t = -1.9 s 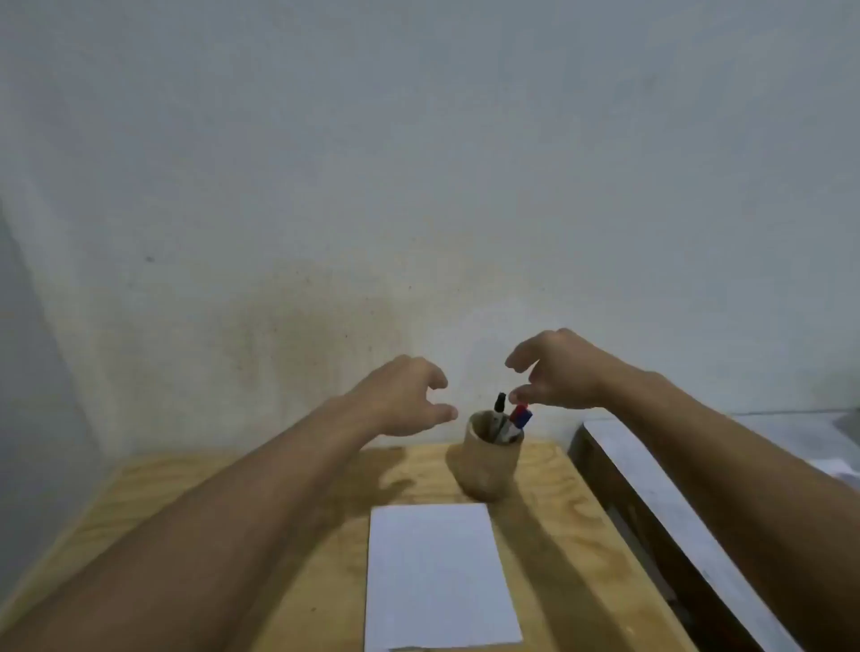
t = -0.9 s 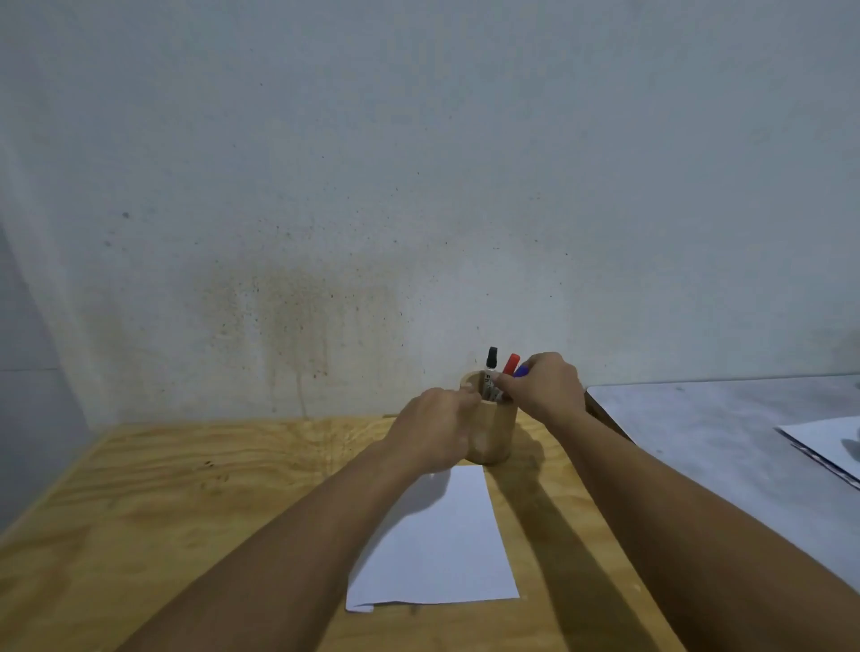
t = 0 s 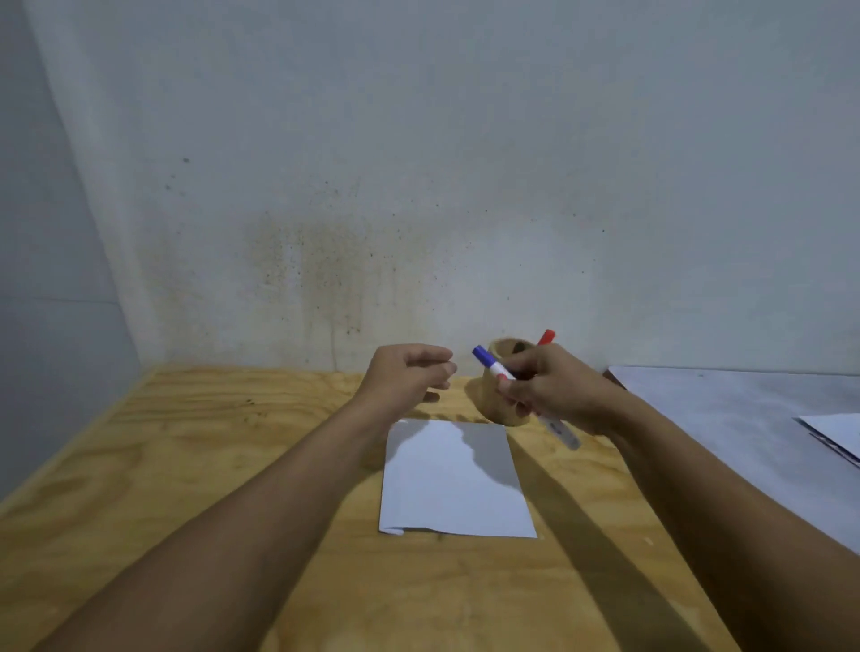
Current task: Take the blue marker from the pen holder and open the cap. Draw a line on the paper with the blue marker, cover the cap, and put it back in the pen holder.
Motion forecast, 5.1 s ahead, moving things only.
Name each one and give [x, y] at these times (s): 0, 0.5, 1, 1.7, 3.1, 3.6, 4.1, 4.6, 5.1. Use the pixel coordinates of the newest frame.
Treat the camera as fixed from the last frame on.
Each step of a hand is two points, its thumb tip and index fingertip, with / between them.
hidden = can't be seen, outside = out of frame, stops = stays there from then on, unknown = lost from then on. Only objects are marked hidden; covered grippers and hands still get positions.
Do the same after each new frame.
blue marker: [525, 397] [446, 426] [466, 374] [458, 385] [444, 418] [442, 420] [454, 414] [454, 409] [443, 414]
blue marker cap: [482, 355] [408, 414] [410, 395] [349, 425] [350, 430] [350, 430] [361, 424] [372, 419] [381, 423]
left hand: [452, 368]/[451, 358] [407, 410]/[411, 413] [408, 398]/[411, 401] [358, 436]/[355, 427] [410, 493]/[394, 452] [409, 494]/[394, 453] [391, 463]/[377, 427] [372, 425]/[374, 414] [379, 429]/[384, 418]
right hand: [495, 379]/[496, 399] [445, 434]/[439, 411] [427, 389]/[428, 386] [425, 396]/[423, 404] [407, 436]/[414, 432] [406, 439]/[413, 437] [415, 430]/[423, 429] [427, 408]/[433, 402] [414, 411]/[420, 411]

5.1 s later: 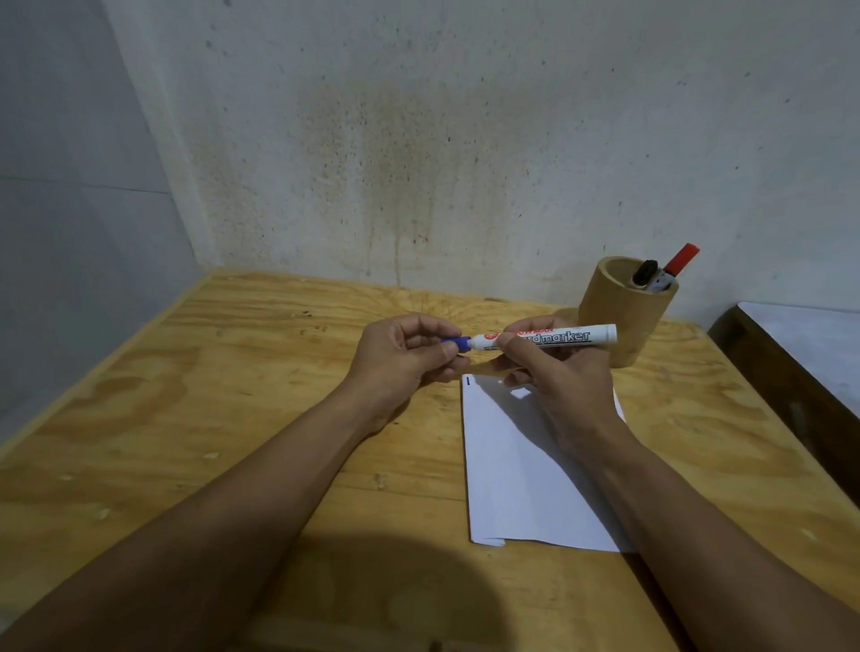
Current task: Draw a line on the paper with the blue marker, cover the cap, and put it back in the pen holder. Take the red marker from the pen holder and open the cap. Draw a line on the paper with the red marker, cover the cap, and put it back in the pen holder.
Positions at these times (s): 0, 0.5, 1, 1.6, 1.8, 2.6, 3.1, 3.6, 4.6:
blue marker: [540, 339] [594, 293] [710, 207] [680, 232] [661, 241] [648, 280] stops
red marker: [671, 270] [671, 270] [671, 270] [671, 270] [671, 270] [788, 202] [632, 323] [557, 373] [555, 336]
blue marker cap: [457, 344] [505, 297] [607, 248] [714, 196] [674, 203] [651, 266] stops
red marker cap: [681, 259] [681, 259] [681, 259] [681, 259] [681, 259] [813, 100] [555, 276] [455, 353] [413, 370]
left hand: [453, 352]/[460, 339] [502, 302]/[510, 289] [599, 312]/[620, 259] [587, 322]/[642, 267] [587, 324]/[626, 272] [592, 311]/[615, 253] [557, 290]/[568, 268] [454, 349]/[451, 357] [489, 439]/[473, 407]
right hand: [499, 334]/[505, 334] [553, 286]/[541, 296] [707, 197]/[716, 199] [664, 217]/[685, 191] [645, 216]/[666, 208] [811, 106]/[790, 82] [597, 302]/[586, 287] [530, 372]/[543, 359] [497, 351]/[508, 352]

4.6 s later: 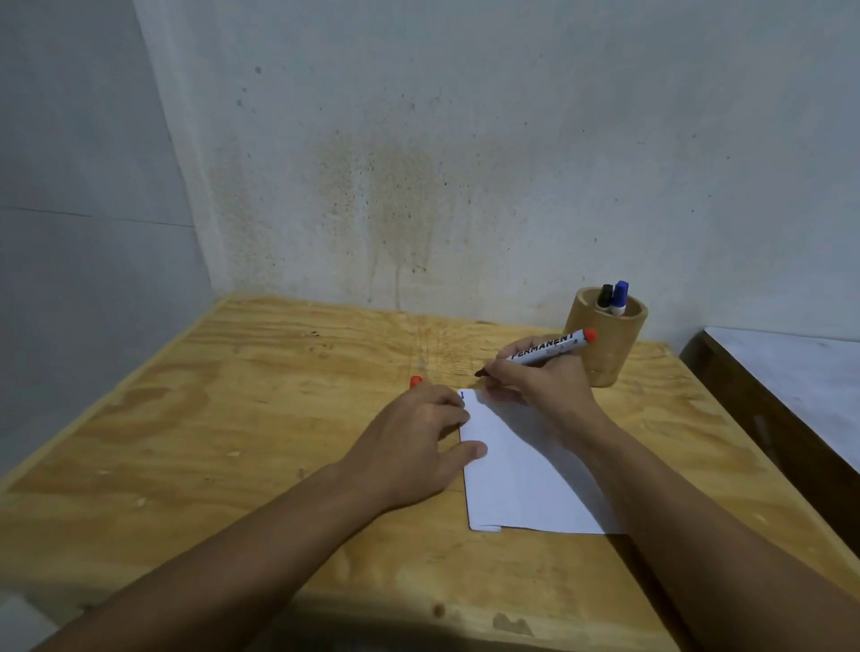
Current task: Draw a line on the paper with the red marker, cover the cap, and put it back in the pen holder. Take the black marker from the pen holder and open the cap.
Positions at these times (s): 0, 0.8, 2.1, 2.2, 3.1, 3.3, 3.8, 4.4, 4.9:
red marker: [540, 352] [534, 367] [545, 362] [549, 350] [593, 330] [625, 321] [717, 238] [641, 284] [640, 295]
red marker cap: [415, 382] [415, 382] [417, 388] [415, 384] [519, 344] [550, 332] [728, 291] [664, 266] [657, 281]
left hand: [483, 443]/[469, 416] [481, 445]/[474, 415] [438, 395]/[434, 355] [421, 393]/[428, 371] [509, 350]/[506, 333] [537, 336]/[530, 327] [584, 314]/[581, 296] [535, 332]/[583, 287] [537, 336]/[579, 291]
right hand: [490, 366]/[499, 367] [486, 380]/[496, 381] [496, 365]/[514, 359] [503, 355]/[514, 345] [556, 331]/[558, 336] [598, 321]/[584, 329] [727, 237]/[693, 263] [639, 278]/[637, 267] [601, 301]/[593, 287]

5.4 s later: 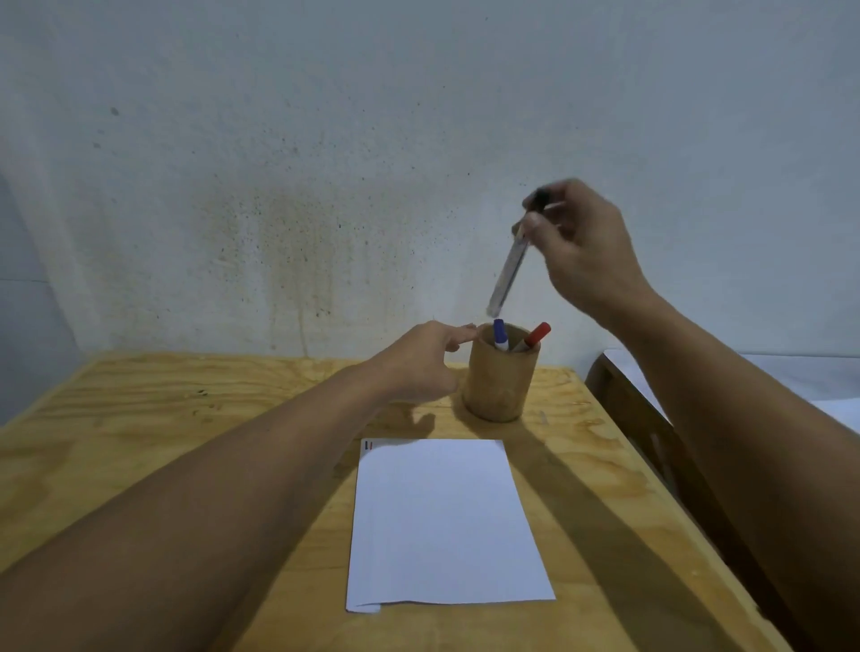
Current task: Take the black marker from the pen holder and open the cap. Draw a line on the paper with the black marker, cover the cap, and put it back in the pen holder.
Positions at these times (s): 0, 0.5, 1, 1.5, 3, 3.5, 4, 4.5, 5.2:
black marker: [517, 255] [459, 370] [394, 405] [426, 414] [431, 408] [430, 411] [437, 383] [433, 372] [467, 360]
black marker cap: [539, 203] [401, 333] [347, 392] [312, 427] [307, 428] [307, 428] [305, 431] [349, 405] [386, 392]
left hand: [443, 382]/[476, 323] [385, 356]/[395, 332] [347, 387]/[352, 387] [325, 434]/[324, 434] [373, 485]/[376, 461] [374, 487]/[377, 460] [313, 434]/[321, 425] [343, 414]/[347, 397] [389, 394]/[372, 383]
right hand: [528, 213]/[525, 199] [427, 348]/[427, 344] [377, 406]/[393, 382] [401, 402]/[380, 378] [395, 432]/[395, 436] [397, 436]/[396, 438] [404, 390]/[403, 387] [401, 379]/[403, 378] [430, 360]/[423, 374]

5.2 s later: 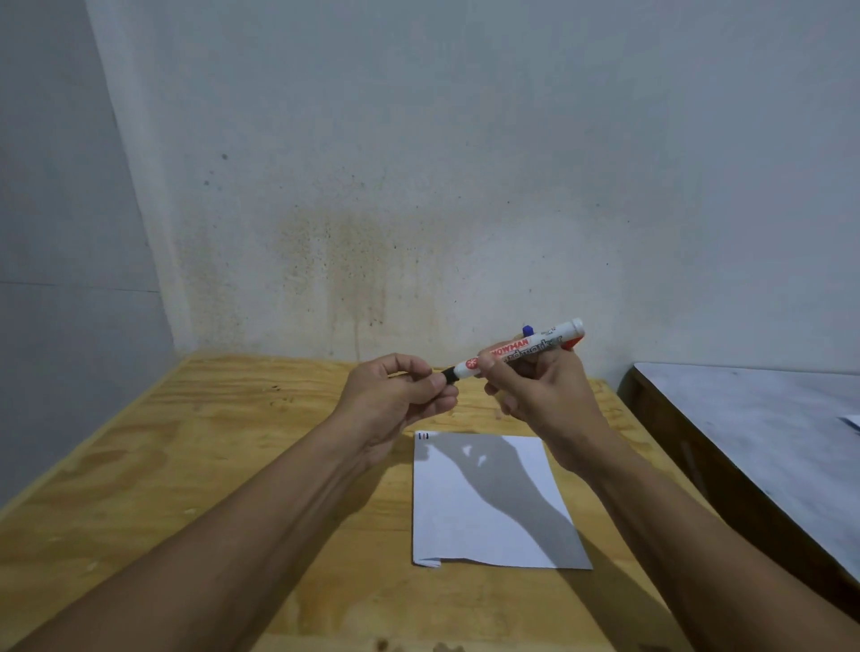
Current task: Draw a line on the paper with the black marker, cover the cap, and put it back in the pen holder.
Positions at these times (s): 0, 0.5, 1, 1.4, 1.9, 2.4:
black marker: [515, 351] [595, 274] [567, 317] [552, 342] [551, 333] [551, 333]
black marker cap: [447, 376] [526, 330] [584, 295] [559, 326] [557, 319] [557, 319]
left hand: [446, 383]/[432, 373] [509, 374]/[500, 337] [511, 388]/[534, 332] [499, 388]/[526, 335] [489, 389]/[497, 326] [404, 462]/[400, 406]
right hand: [482, 353]/[474, 366] [600, 280]/[598, 293] [557, 306]/[577, 278] [552, 313]/[562, 324] [575, 322]/[570, 305] [573, 412]/[584, 383]

